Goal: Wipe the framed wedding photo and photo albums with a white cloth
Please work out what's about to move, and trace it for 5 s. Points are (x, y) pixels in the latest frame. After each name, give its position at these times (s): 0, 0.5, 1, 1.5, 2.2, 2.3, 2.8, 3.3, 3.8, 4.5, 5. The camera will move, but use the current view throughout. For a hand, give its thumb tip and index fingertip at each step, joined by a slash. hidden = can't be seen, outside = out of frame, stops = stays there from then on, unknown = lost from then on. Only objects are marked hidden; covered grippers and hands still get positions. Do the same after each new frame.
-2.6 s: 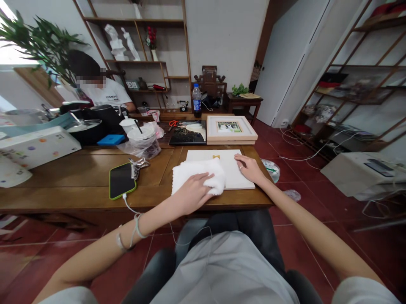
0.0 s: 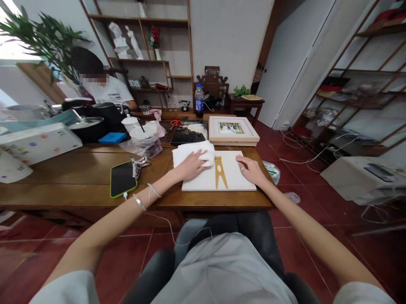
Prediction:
white cloth: (193, 157) (194, 178) (197, 157) (215, 160) (217, 162) (216, 156) (221, 172) (218, 172) (219, 157) (217, 171) (216, 161)
left hand: (208, 166)/(208, 164) (203, 194)/(208, 194) (212, 167)/(213, 167) (232, 170)/(229, 170) (235, 171)/(231, 168) (234, 163)/(232, 160) (233, 185)/(236, 183) (230, 188)/(233, 184) (232, 170)/(236, 168) (230, 183)/(233, 182) (226, 174)/(232, 172)
right hand: (241, 165)/(234, 160) (241, 164)/(234, 159) (241, 165)/(234, 159) (241, 165)/(233, 159) (241, 165)/(233, 158) (242, 164)/(233, 158) (242, 164)/(234, 158) (242, 164)/(234, 159) (244, 160)/(240, 152) (241, 164)/(235, 160) (240, 164)/(234, 160)

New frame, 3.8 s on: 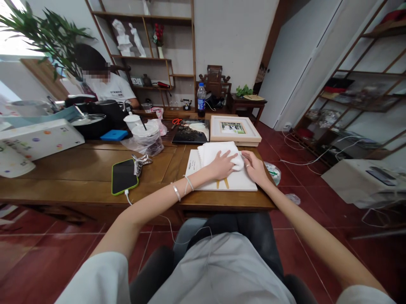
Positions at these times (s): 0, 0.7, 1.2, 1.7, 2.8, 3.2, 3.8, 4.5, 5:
white cloth: (220, 157) (218, 170) (217, 161) (218, 180) (198, 182) (200, 165) (194, 175) (197, 153) (191, 190)
left hand: (233, 170)/(237, 168) (231, 183)/(233, 182) (227, 174)/(233, 172) (228, 197)/(230, 193) (206, 197)/(207, 197) (208, 177)/(211, 177) (200, 190)/(205, 189) (207, 161)/(208, 159) (201, 208)/(202, 209)
right hand: (246, 160)/(241, 152) (242, 164)/(236, 160) stops

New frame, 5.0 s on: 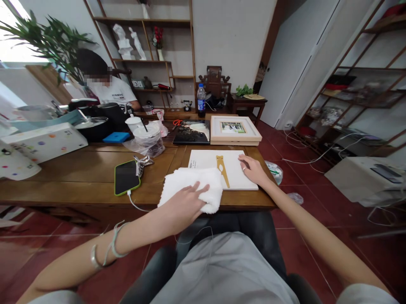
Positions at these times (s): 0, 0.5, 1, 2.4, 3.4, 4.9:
white cloth: (192, 190) (203, 155) (208, 185) (222, 168) (224, 188) (216, 157)
left hand: (202, 208)/(203, 209) (219, 163)/(219, 160) (218, 202)/(219, 200) (237, 178)/(235, 176) (235, 209)/(237, 205) (230, 167)/(232, 164)

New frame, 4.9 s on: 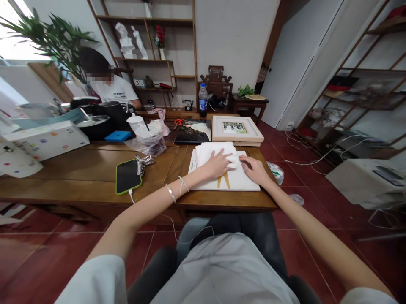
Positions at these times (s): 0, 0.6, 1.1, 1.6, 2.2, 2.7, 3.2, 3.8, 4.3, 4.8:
white cloth: (217, 157) (217, 185) (206, 155) (195, 191) (196, 155) (185, 185) (202, 154) (222, 190) (221, 157) (227, 195)
left hand: (232, 168)/(233, 165) (229, 202)/(231, 200) (219, 165)/(221, 162) (204, 211)/(206, 211) (208, 162)/(209, 160) (195, 201)/(196, 205) (220, 154)/(212, 156) (232, 210)/(232, 207) (232, 165)/(236, 163) (237, 220)/(240, 214)

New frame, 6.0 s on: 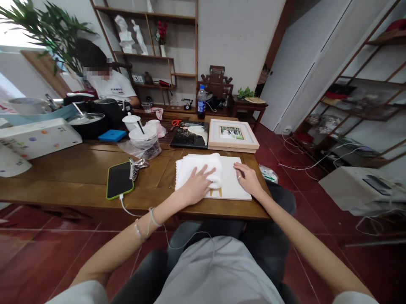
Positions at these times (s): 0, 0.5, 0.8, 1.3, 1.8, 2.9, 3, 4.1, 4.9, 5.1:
white cloth: (199, 172) (191, 190) (190, 164) (185, 191) (193, 162) (195, 161) (195, 160) (205, 159) (213, 168) (214, 163)
left hand: (210, 187)/(215, 186) (202, 205)/(207, 206) (206, 176)/(207, 172) (193, 207)/(198, 210) (208, 172)/(210, 171) (209, 172)/(210, 170) (209, 171)/(211, 169) (217, 167)/(218, 167) (227, 179)/(230, 176) (230, 174)/(232, 170)

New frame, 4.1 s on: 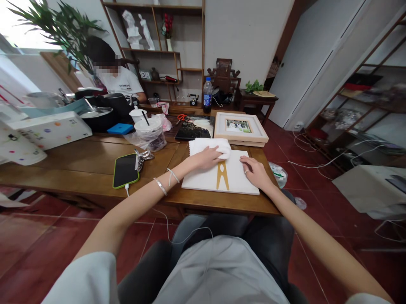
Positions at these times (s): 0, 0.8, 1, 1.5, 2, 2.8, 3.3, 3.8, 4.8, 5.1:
white cloth: (210, 151) (219, 160) (219, 156) (228, 190) (224, 153) (221, 188) (218, 159) (218, 189) (213, 187) (213, 157)
left hand: (223, 160)/(224, 160) (233, 172)/(236, 170) (237, 167)/(238, 164) (242, 210)/(244, 207) (240, 164)/(240, 163) (226, 206)/(234, 208) (233, 174)/(235, 170) (228, 209)/(230, 209) (223, 206)/(226, 205) (227, 169)/(227, 167)

